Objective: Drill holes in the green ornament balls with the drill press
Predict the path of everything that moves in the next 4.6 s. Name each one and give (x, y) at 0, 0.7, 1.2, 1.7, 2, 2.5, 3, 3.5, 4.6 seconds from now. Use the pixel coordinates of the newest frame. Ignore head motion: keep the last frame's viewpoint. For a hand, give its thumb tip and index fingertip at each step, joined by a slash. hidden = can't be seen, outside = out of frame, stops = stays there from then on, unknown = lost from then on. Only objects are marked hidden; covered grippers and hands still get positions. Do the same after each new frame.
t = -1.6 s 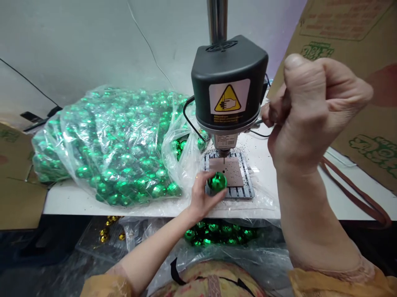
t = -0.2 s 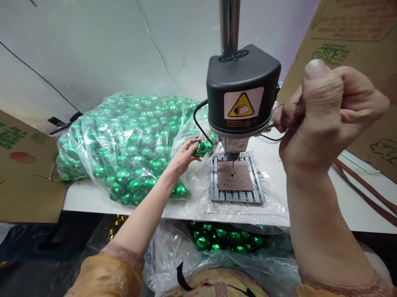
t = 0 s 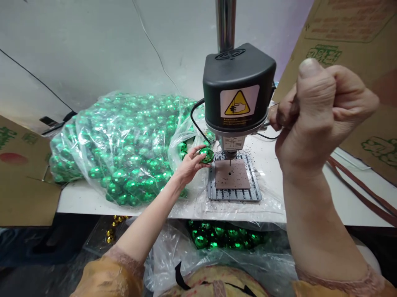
drill press feed lever: (272, 121) (276, 123) (277, 125) (277, 125) (276, 125) (277, 124) (272, 131) (270, 134) (275, 123)
green ornament ball: (207, 156) (215, 162) (223, 163) (227, 166) (230, 168) (230, 170) (232, 170) (231, 170) (227, 172)
left hand: (206, 151)/(205, 145) (212, 154)/(212, 152) (224, 163)/(220, 155) (230, 170)/(225, 158) (235, 175)/(228, 161) (236, 177)/(228, 163) (236, 177)/(228, 163) (236, 177)/(228, 164) (234, 178)/(224, 167)
right hand: (307, 63)/(299, 113) (307, 64)/(302, 113) (307, 66)/(303, 116) (307, 67)/(303, 117) (308, 66)/(301, 117) (310, 72)/(304, 122) (301, 115)/(304, 155) (294, 134)/(300, 161) (298, 80)/(305, 125)

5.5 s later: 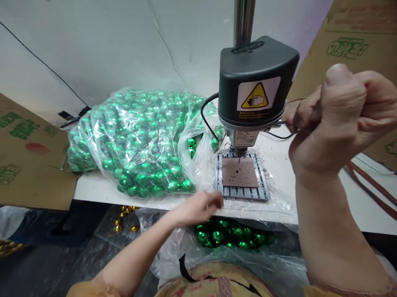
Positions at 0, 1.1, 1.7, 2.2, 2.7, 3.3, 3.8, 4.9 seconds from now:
drill press feed lever: (287, 120) (291, 120) (294, 120) (295, 122) (294, 122) (287, 127) (286, 129) (289, 118)
green ornament ball: hidden (221, 164) (227, 158) (234, 162) (239, 167) (239, 168) (239, 168) (227, 171)
left hand: (212, 206)/(221, 209) (227, 165)/(219, 154) (230, 157)/(223, 150) (236, 165)/(230, 154) (245, 174)/(237, 160) (245, 174)/(236, 160) (245, 175)/(236, 160) (234, 176)/(223, 165)
right hand: (332, 72)/(313, 120) (332, 76)/(317, 125) (332, 75)/(325, 125) (339, 73)/(326, 126) (334, 78)/(327, 128) (322, 113)/(321, 152) (309, 133)/(311, 160) (329, 62)/(328, 111)

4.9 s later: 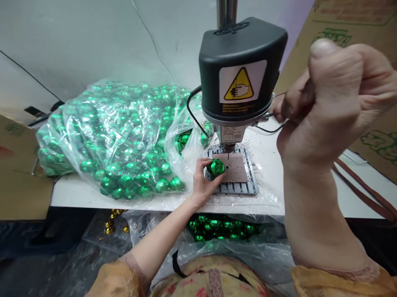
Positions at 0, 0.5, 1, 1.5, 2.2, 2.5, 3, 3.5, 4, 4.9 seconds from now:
drill press feed lever: (276, 112) (276, 115) (275, 115) (275, 112) (277, 112) (279, 113) (281, 114) (278, 117) (273, 124) (272, 129)
green ornament ball: (216, 168) (213, 201) hidden hidden hidden hidden hidden hidden hidden hidden
green ornament ball: hidden hidden hidden hidden (208, 157) (220, 161) (225, 163) (228, 165) stops
left hand: (224, 172)/(212, 162) (218, 215)/(218, 205) (188, 174)/(196, 173) (190, 141)/(193, 135) (212, 156)/(209, 146) (224, 167)/(219, 154) (231, 170)/(227, 155) (234, 170)/(227, 155) stops
right hand: (319, 46)/(316, 104) (323, 45)/(311, 107) (324, 47)/(309, 106) (324, 47)/(301, 108) (326, 48)/(309, 107) (327, 49)/(314, 108) (330, 47)/(313, 110) (324, 70)/(319, 126) (305, 122)/(300, 154) (289, 138)/(298, 166)

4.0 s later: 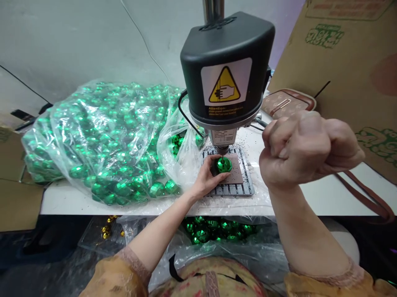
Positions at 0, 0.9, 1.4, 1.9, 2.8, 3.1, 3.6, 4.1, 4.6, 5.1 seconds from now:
drill press feed lever: (265, 126) (264, 132) (266, 121) (264, 120) (265, 118) (266, 118) (269, 121) (270, 119) (268, 126) (265, 129)
green ornament ball: (224, 166) (224, 165) (219, 231) hidden hidden hidden hidden hidden hidden hidden
green ornament ball: hidden hidden hidden hidden (182, 141) (199, 154) (213, 162) (221, 164) (223, 166) (224, 166)
left hand: (231, 173)/(220, 158) (230, 172)/(220, 158) (223, 240)/(223, 225) (206, 228)/(204, 219) (185, 139)/(188, 134) (196, 145)/(199, 144) (215, 164)/(213, 153) (226, 170)/(220, 156) (229, 173)/(223, 157) (229, 173)/(221, 157)
right hand: (297, 125)/(294, 158) (282, 142)/(292, 169) (317, 60)/(312, 118) (313, 67)/(295, 122) (316, 70)/(292, 130) (315, 71)/(289, 129) (315, 70)/(296, 128) (316, 72)/(304, 130) (305, 101)/(303, 148) (284, 132)/(293, 161)

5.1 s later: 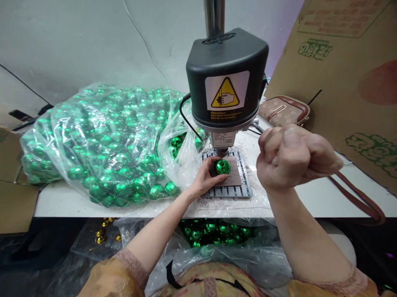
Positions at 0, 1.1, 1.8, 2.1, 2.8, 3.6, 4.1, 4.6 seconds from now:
drill press feed lever: (262, 132) (261, 124) (260, 119) (260, 119) (262, 121) (266, 122) (264, 123) (262, 130)
green ornament ball: (223, 168) (212, 239) hidden hidden hidden hidden hidden hidden
green ornament ball: hidden hidden hidden hidden (207, 164) (219, 166) (222, 167) (222, 168)
left hand: (228, 175)/(221, 159) (214, 245)/(214, 230) (186, 145)/(185, 140) (185, 141)/(186, 138) (210, 164)/(206, 158) (224, 171)/(218, 158) (229, 174)/(220, 160) (229, 174)/(220, 160)
right hand: (279, 134)/(288, 162) (306, 68)/(299, 116) (298, 75)/(285, 126) (299, 79)/(290, 129) (303, 76)/(285, 130) (305, 77)/(300, 129) (300, 85)/(298, 137) (284, 125)/(290, 159)

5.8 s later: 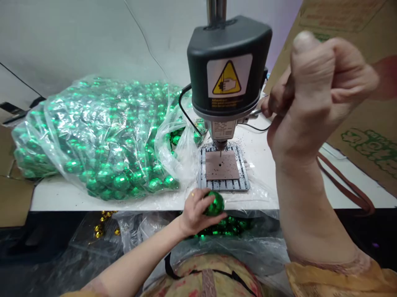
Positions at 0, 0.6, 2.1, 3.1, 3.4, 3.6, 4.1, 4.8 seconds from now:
drill press feed lever: (264, 110) (261, 109) (264, 109) (262, 111) (262, 117) (260, 119) (258, 126) (265, 102)
green ornament ball: hidden hidden (214, 157) (221, 162) (222, 162) (222, 163) (221, 162) (218, 163)
left hand: (221, 212)/(213, 196) (195, 217)/(205, 214) (217, 160)/(214, 147) (227, 167)/(219, 154) (226, 168)/(219, 155) (226, 168)/(218, 155) (227, 167)/(219, 155) (224, 167)/(214, 156)
right hand: (299, 37)/(303, 91) (292, 51)/(286, 101) (304, 47)/(294, 102) (302, 51)/(297, 104) (293, 94)/(293, 140) (291, 108)/(280, 143) (278, 133)/(279, 157) (282, 29)/(293, 75)

